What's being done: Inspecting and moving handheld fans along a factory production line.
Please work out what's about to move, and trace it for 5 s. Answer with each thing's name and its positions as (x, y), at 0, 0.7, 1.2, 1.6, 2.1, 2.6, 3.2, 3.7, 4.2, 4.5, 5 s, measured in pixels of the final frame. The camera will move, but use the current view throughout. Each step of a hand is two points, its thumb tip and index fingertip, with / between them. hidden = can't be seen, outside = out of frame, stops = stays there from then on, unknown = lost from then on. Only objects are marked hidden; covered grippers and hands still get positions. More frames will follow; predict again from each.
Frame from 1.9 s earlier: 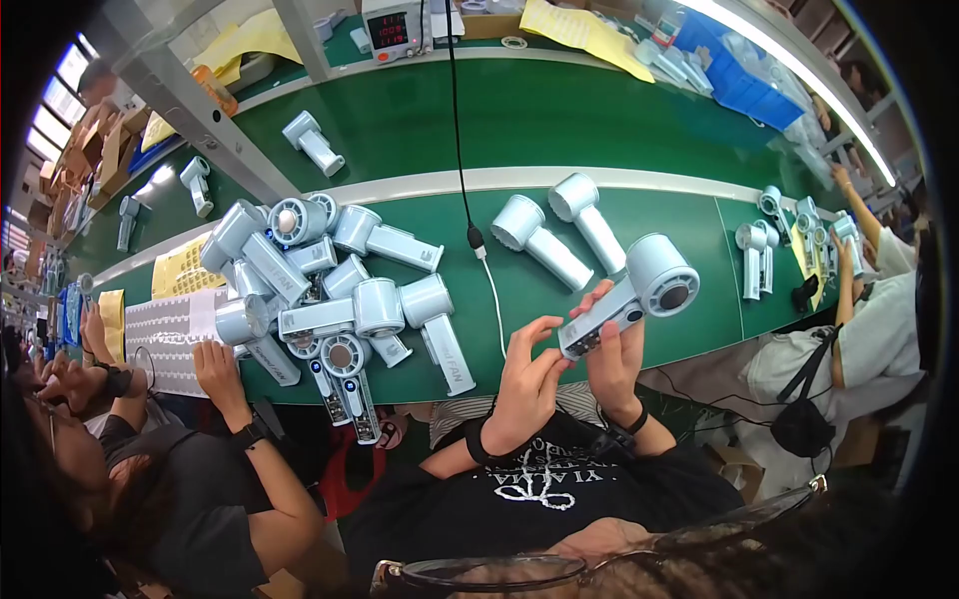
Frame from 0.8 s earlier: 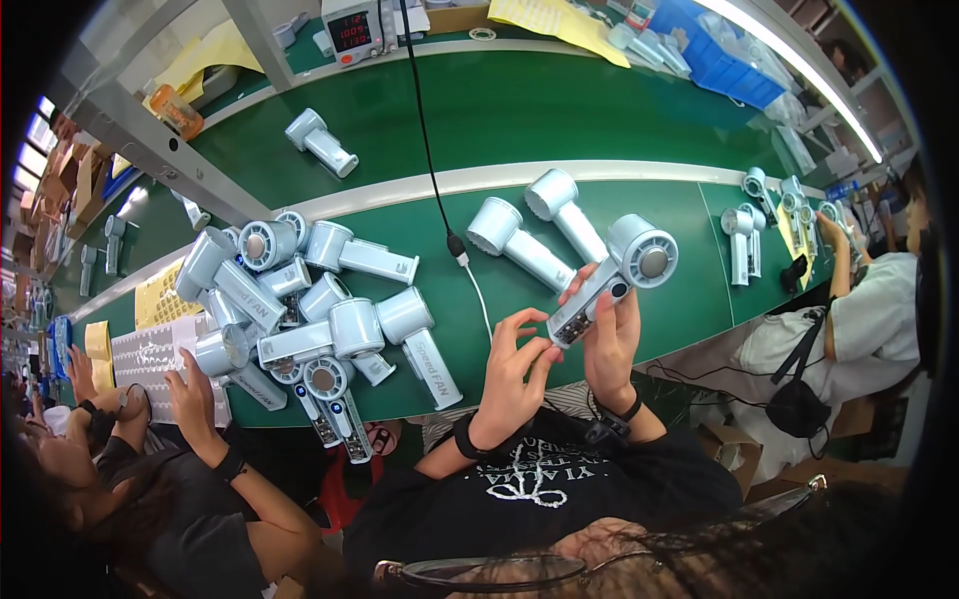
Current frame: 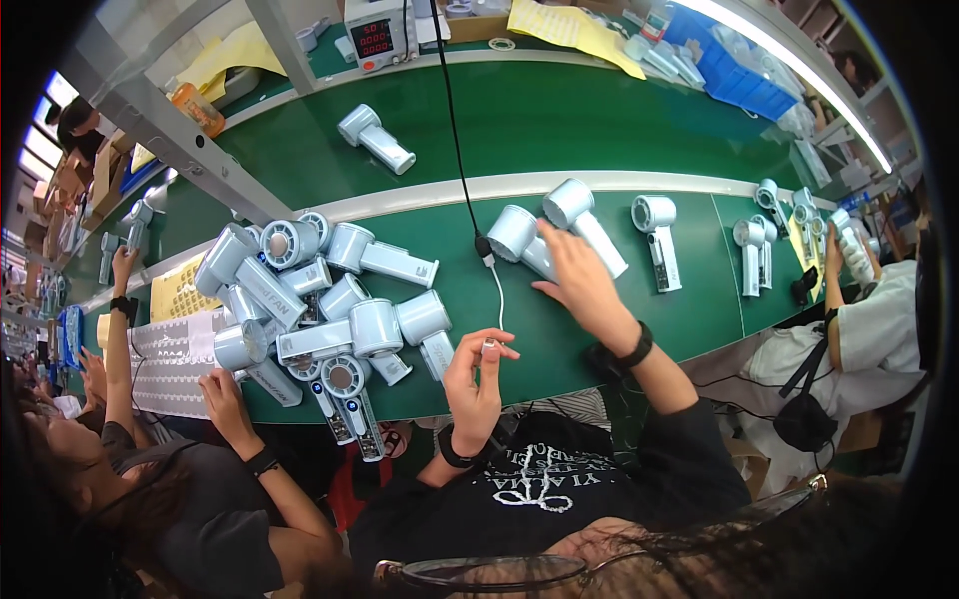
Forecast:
light blue handheld fan: (524, 243) (677, 253) (693, 259) (553, 279) (536, 280) stops
light blue handheld fan: (373, 138) (373, 138) (373, 138) (373, 138) (455, 117) (580, 208) (607, 285) (619, 282) (626, 294) (616, 296) (607, 289)
black and white charging cable: (487, 258) (486, 258) (484, 257) (480, 257) (475, 260) (467, 264) (481, 268) stops
left hand: (493, 346)/(502, 350) (483, 344)/(495, 349) (484, 344)/(493, 345) (501, 348)/(502, 347) (473, 349)/(475, 350) (544, 346)/(553, 348) (575, 363)/(581, 368) (564, 363)/(573, 373) (566, 376)/(573, 372) (566, 378)/(569, 380) (558, 375)/(557, 371)
right hand: (545, 273)/(552, 223) (693, 264)/(661, 249) (683, 270)/(702, 265) (566, 304)/(583, 269) (464, 156)/(477, 116) (592, 226)/(551, 207) (591, 303)/(562, 272) (577, 311)/(570, 262) (573, 340)/(572, 264) (565, 345)/(567, 267) (563, 338)/(575, 270)

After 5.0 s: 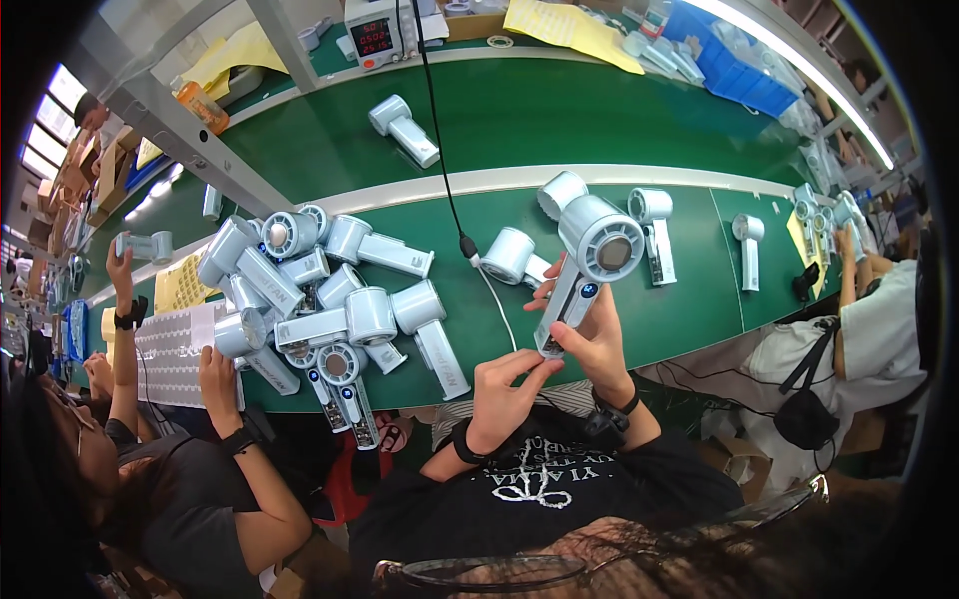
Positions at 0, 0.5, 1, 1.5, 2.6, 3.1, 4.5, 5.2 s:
light blue handheld fan: (589, 268) (715, 211) (559, 75) (664, 100) stops
light blue handheld fan: (403, 129) (403, 129) (403, 129) (457, 109) (579, 251) (599, 254) (592, 271) (557, 102)
left hand: (552, 364)/(551, 360) (542, 363)/(538, 357) (515, 346)/(508, 340) (508, 336)/(499, 332) (570, 347)/(580, 357) (561, 348)/(574, 357) (557, 361)/(556, 360) (526, 353)/(526, 348)
right hand: (554, 324)/(567, 258) (728, 213)/(692, 181) (565, 84)/(569, 93) (477, 139)/(493, 108) (588, 281)/(561, 247) (578, 293)/(571, 242) (561, 311)/(555, 254) (570, 152)/(578, 115)

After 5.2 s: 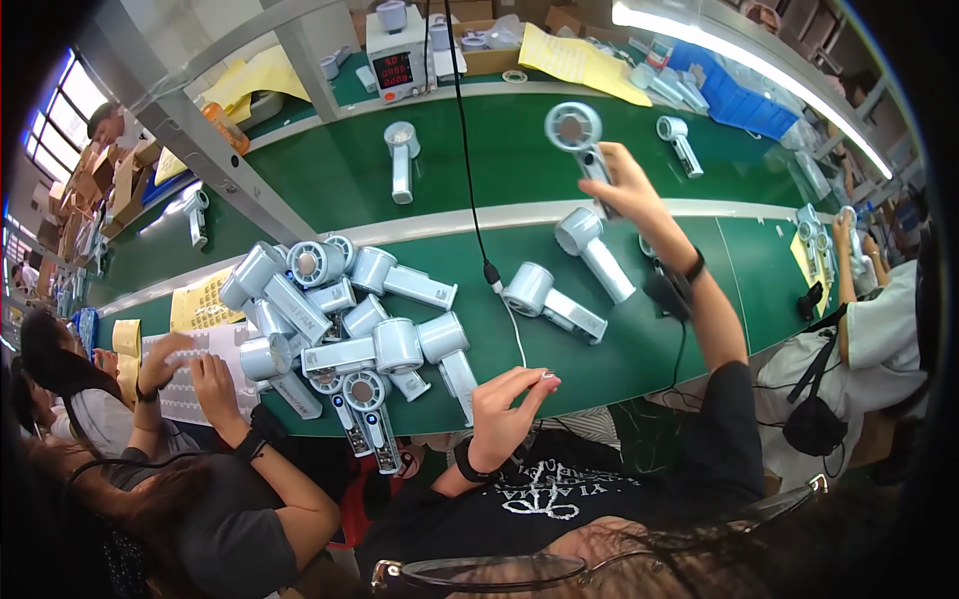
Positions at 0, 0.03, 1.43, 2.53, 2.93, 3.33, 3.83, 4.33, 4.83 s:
light blue handheld fan: (581, 150) (577, 143) (673, 169) stops
light blue handheld fan: (402, 157) (402, 157) (620, 288) (623, 309) (626, 313) (623, 306) (613, 324) (686, 173) (540, 131)
black and white charging cable: (496, 285) (499, 282) (485, 287) (495, 292) (494, 292) (497, 291) (494, 290) (475, 292) (463, 292)
left hand: (546, 382)/(546, 378) (548, 379)/(548, 374) (580, 371)/(583, 375) (571, 393)/(572, 390) (571, 395)/(563, 389) (566, 387)/(562, 389) (534, 380)/(534, 396) (473, 382)/(488, 393) (473, 367)/(484, 379)
right hand: (586, 191)/(593, 154) (578, 176)/(588, 146) (611, 311)/(588, 269) (573, 353)/(581, 288) (572, 359)/(580, 290) (574, 352)/(577, 282) (571, 348)/(572, 292) (645, 185)/(650, 161) (537, 138)/(544, 107)

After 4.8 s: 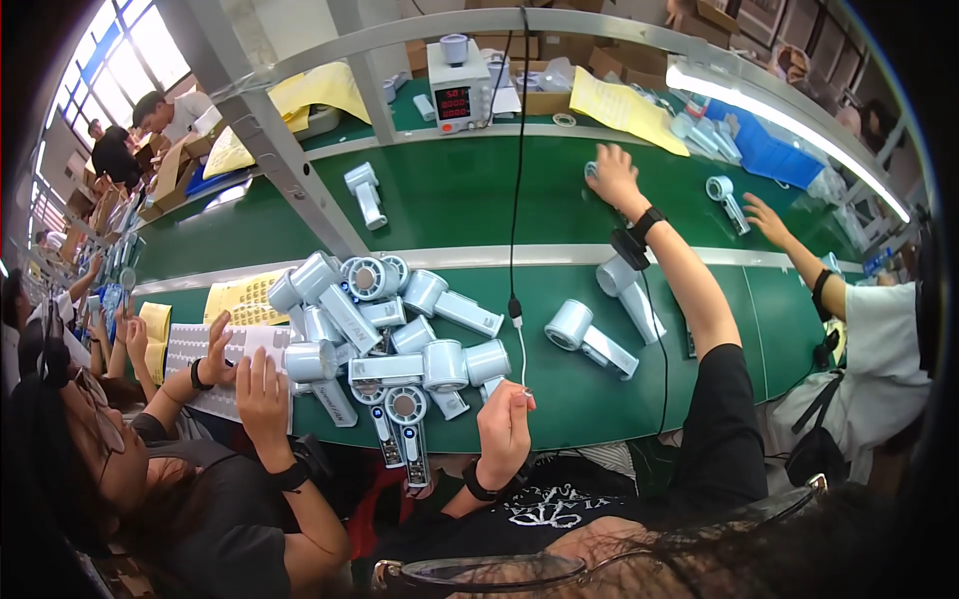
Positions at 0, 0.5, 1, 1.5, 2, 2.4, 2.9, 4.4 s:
light blue handheld fan: (596, 175) (652, 193) (652, 193) (652, 193) (652, 193) (652, 193) (652, 193) hidden
light blue handheld fan: (366, 195) (383, 182) (564, 190) (702, 341) (719, 368) (705, 368) (698, 365) (688, 353)
black and white charging cable: (517, 319) (505, 329) (522, 322) (553, 323) (552, 333) (551, 327) stops
left hand: (519, 390)/(527, 402) (500, 392)/(509, 402) (535, 389)/(540, 397) (619, 403)/(618, 412) (616, 419)/(614, 430) (609, 419)/(607, 425) stops
right hand: (588, 180)/(597, 151) (385, 223)/(386, 209) (565, 215)/(541, 207) (653, 352)/(632, 328) (658, 378)/(655, 332) (654, 380)/(646, 337) (653, 384)/(640, 338) (609, 395)/(622, 339)

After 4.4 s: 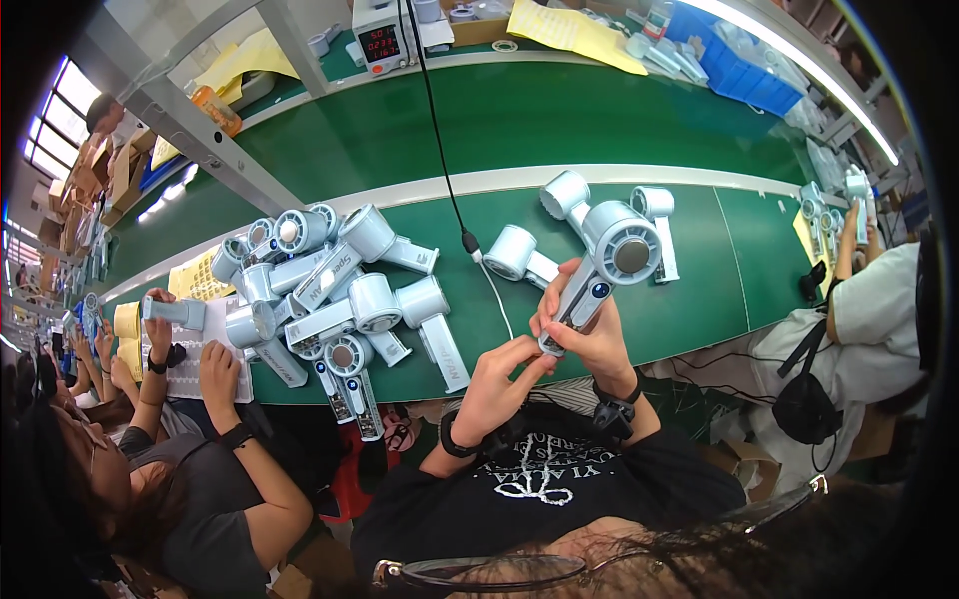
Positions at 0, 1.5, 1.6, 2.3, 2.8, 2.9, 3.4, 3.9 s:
light blue handheld fan: (569, 201) (569, 201) (569, 201) (582, 256) (585, 258) (579, 260) (584, 268) (600, 272)
light blue handheld fan: (604, 271) (593, 120) (593, 120) (593, 120) (593, 120) (593, 120) hidden hidden
right hand: (547, 329)/(558, 264) (575, 181)/(592, 139) (579, 224)/(594, 180) (600, 284)/(562, 250) (583, 292)/(559, 246) (578, 291)/(555, 246) (572, 311)/(557, 245) (584, 324)/(571, 237)

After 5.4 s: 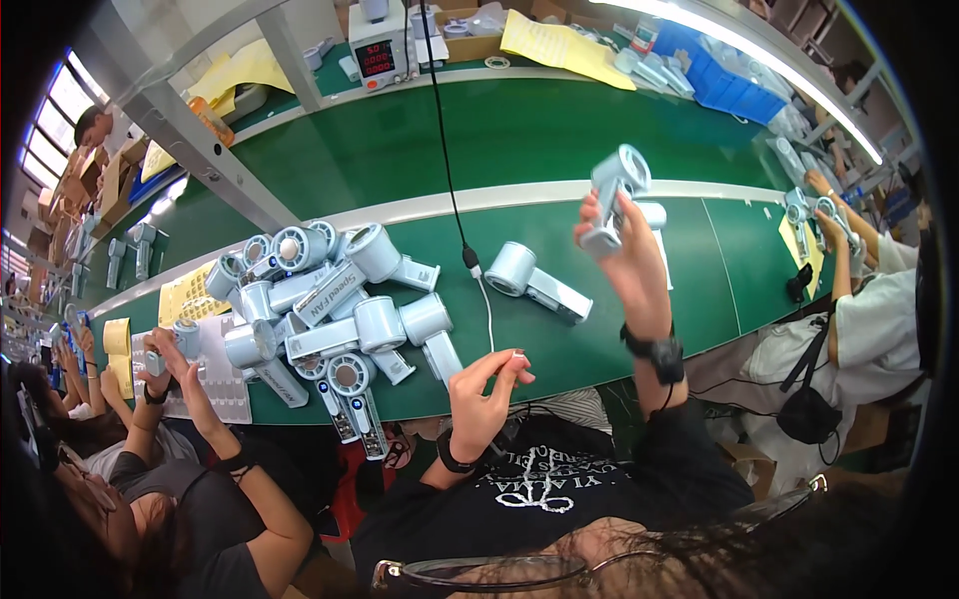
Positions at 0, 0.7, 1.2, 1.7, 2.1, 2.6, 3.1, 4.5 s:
light blue handheld fan: (533, 280) (537, 275) (595, 271) (576, 273) (594, 271) (594, 276) (597, 281) (622, 287)
light blue handheld fan: (614, 195) (564, 130) (564, 130) (564, 130) (564, 130) (564, 130) (564, 130) hidden
left hand: (521, 358)/(524, 356) (504, 354)/(507, 355) (558, 368)/(560, 366) (561, 360)/(564, 360) (552, 357)/(557, 359) (553, 360)/(559, 367) (554, 365)/(557, 370) (557, 367)/(557, 363)
right hand: (627, 191)/(603, 183) (553, 305)/(552, 259) (590, 310)/(568, 262) (580, 300)/(552, 263) (578, 307)/(572, 253) (579, 316)/(570, 257) (569, 322)/(569, 261) (570, 326)/(591, 265)

